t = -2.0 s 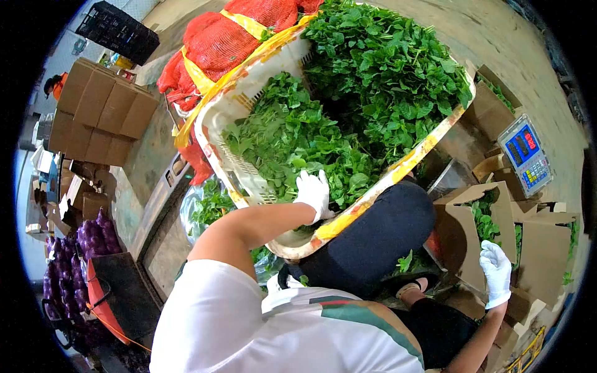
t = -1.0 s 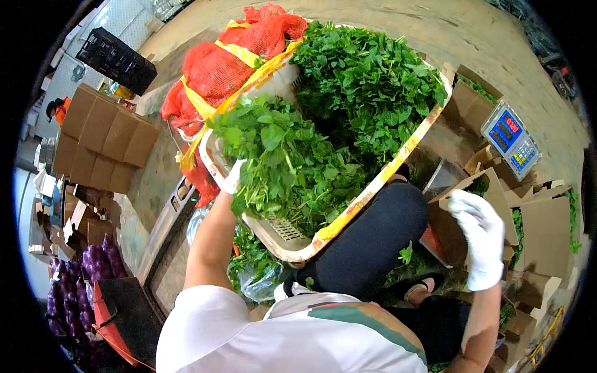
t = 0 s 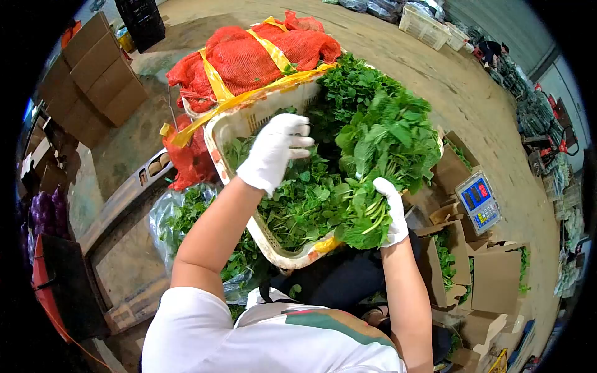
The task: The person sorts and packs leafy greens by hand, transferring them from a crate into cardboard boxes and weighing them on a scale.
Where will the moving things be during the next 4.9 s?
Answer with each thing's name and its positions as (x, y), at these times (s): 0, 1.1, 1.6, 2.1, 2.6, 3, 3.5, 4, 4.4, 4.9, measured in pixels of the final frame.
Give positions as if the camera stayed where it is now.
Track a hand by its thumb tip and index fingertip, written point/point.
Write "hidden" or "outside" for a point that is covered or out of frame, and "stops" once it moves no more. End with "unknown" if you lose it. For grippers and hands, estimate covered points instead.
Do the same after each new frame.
bunch of leafy greens: (384, 163) (455, 253) (457, 254) (430, 252) (445, 245) stops
left hand: (304, 122)/(313, 125) (316, 179)/(319, 178) (316, 181)/(320, 180) (320, 185)/(321, 186) (292, 176)/(290, 178) (306, 215)/(302, 216) (289, 181)/(289, 182) (303, 219)/(298, 214) (291, 183)/(287, 185) (264, 217)/(262, 213)
right hand: (377, 184)/(368, 184) (458, 275)/(460, 274) (453, 273)/(466, 254) (427, 254)/(424, 261) (469, 264)/(472, 255) (458, 266)/(459, 258) (454, 266)/(455, 258) (452, 269)/(454, 259) (453, 269)/(456, 259) (450, 271)/(452, 261)

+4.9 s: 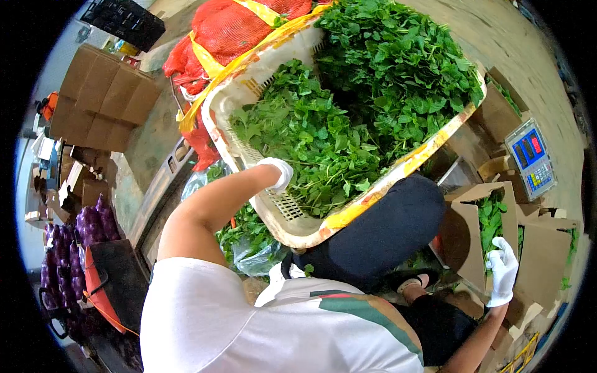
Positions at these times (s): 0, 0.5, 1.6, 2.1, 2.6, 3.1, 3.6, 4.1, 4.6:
small leafy sprig: hidden (259, 124) (253, 146) hidden hidden hidden hidden hidden hidden
left hand: (278, 187)/(278, 182) (262, 132)/(245, 119) (239, 135)/(249, 124) (217, 125)/(220, 122) (344, 195)/(331, 180) (323, 149)/(314, 141) (243, 124)/(242, 126) (242, 157)/(236, 154) (318, 168)/(310, 169)
right hand: (493, 254)/(497, 239) (495, 254)/(498, 241) (489, 244)/(492, 230) (488, 252)/(491, 237) (487, 257)/(490, 243) (485, 260)/(489, 247) (485, 259)/(488, 244) (480, 269)/(483, 255) (478, 264)/(481, 254)

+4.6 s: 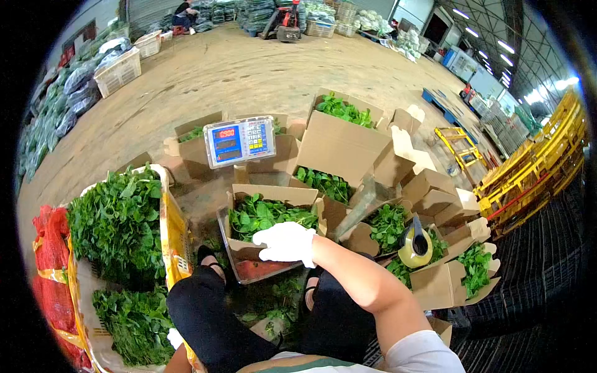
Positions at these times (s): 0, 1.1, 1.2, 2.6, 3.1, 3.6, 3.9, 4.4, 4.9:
bunch of leafy greens: hidden (148, 319) (160, 318) (143, 364) (130, 352) (132, 357) (134, 357) (130, 361) (128, 336)
left hand: (180, 322)/(180, 328) (168, 333)/(155, 339) (181, 329)/(157, 337) outside/(144, 363) (135, 356)/(138, 343) (137, 358)/(134, 342) (134, 358)/(135, 343) (130, 367)/(126, 347) (141, 346)/(135, 333)
right hand: (263, 256)/(263, 245) (273, 264)/(264, 252) (269, 264)/(261, 252) (125, 319)/(135, 324) (150, 360)/(125, 334) (150, 353)/(118, 341) (153, 349)/(130, 347) (142, 351)/(134, 345) (124, 303)/(125, 297)

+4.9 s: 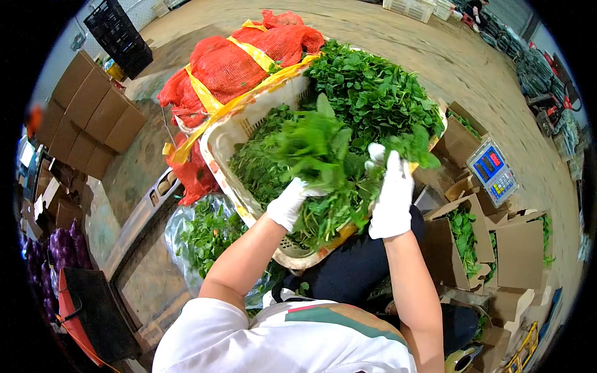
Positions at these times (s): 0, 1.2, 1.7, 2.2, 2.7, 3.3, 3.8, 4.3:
bunch of leafy greens: (326, 168) (394, 157) (385, 157) (425, 154) (543, 223) (463, 230) (489, 237) (489, 237)
left hand: (323, 186)/(330, 173) (297, 166)/(302, 164) (331, 151)/(334, 151) (364, 170)/(357, 178) (325, 204)/(308, 206) (322, 203)/(307, 202) (325, 198)/(309, 197) (319, 205)/(308, 203)
right hand: (386, 157)/(383, 153) (398, 156)/(388, 155) (390, 154)/(376, 155) (458, 154)/(442, 143) (540, 241)/(538, 232) (456, 247)/(463, 232) (503, 242)/(509, 229) (509, 244)/(511, 236)

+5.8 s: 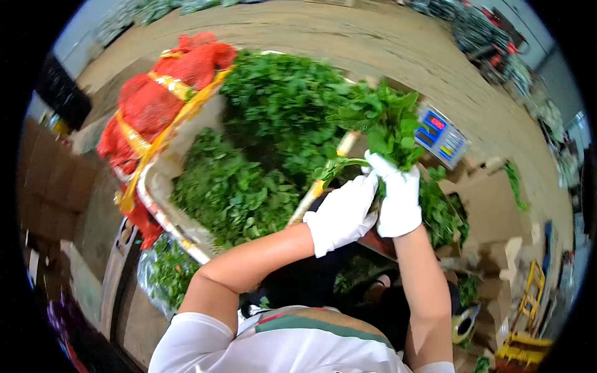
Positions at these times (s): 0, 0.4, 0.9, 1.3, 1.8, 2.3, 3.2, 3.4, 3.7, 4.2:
small bunch of leafy greens: (384, 131) (462, 187) (448, 203) (435, 204) (409, 218) (420, 209) stops
bunch of leafy greens: hidden hidden hidden hidden hidden hidden (268, 217) (266, 221) (263, 221) (250, 211)
left hand: (373, 212)/(375, 183) (393, 194)/(397, 187) (429, 212)/(436, 211) (441, 203)/(439, 197) (405, 208)/(401, 205) (415, 187)/(432, 173) (267, 224)/(252, 223) (250, 234)/(244, 233) (238, 237)/(239, 234) (219, 214)/(214, 217)
right hand: (371, 162)/(383, 144) (460, 204)/(467, 190) (455, 233)/(476, 194) (433, 233)/(456, 205) (419, 211)/(416, 219) (435, 220)/(441, 217) (440, 230)/(443, 219) (437, 233)/(440, 221) stops

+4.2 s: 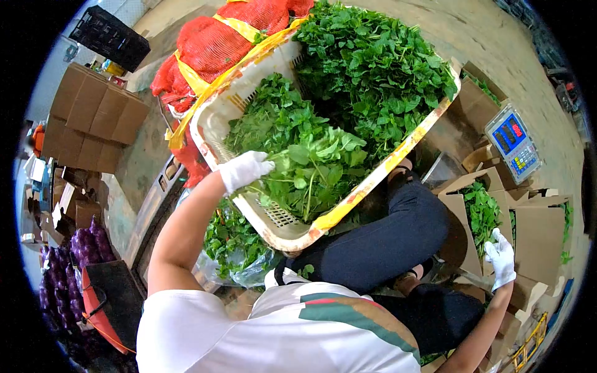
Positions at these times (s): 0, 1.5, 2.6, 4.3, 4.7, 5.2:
bunch of leafy greens: (310, 170) (313, 133) (415, 133) (421, 120) (392, 133) (366, 118)
handful of leafy stems: hidden hidden hidden (325, 159) (284, 135) (332, 125)
left hand: (275, 166)/(268, 169) (291, 154)/(302, 158) (365, 180)/(364, 170) (314, 171)/(310, 168) (280, 121)/(292, 122) (346, 148)/(345, 130)
right hand: (488, 245)/(495, 231) (343, 151)/(332, 162) (387, 135)/(374, 138) (421, 130)/(385, 126) (365, 149)/(361, 153) (336, 160)/(331, 147)

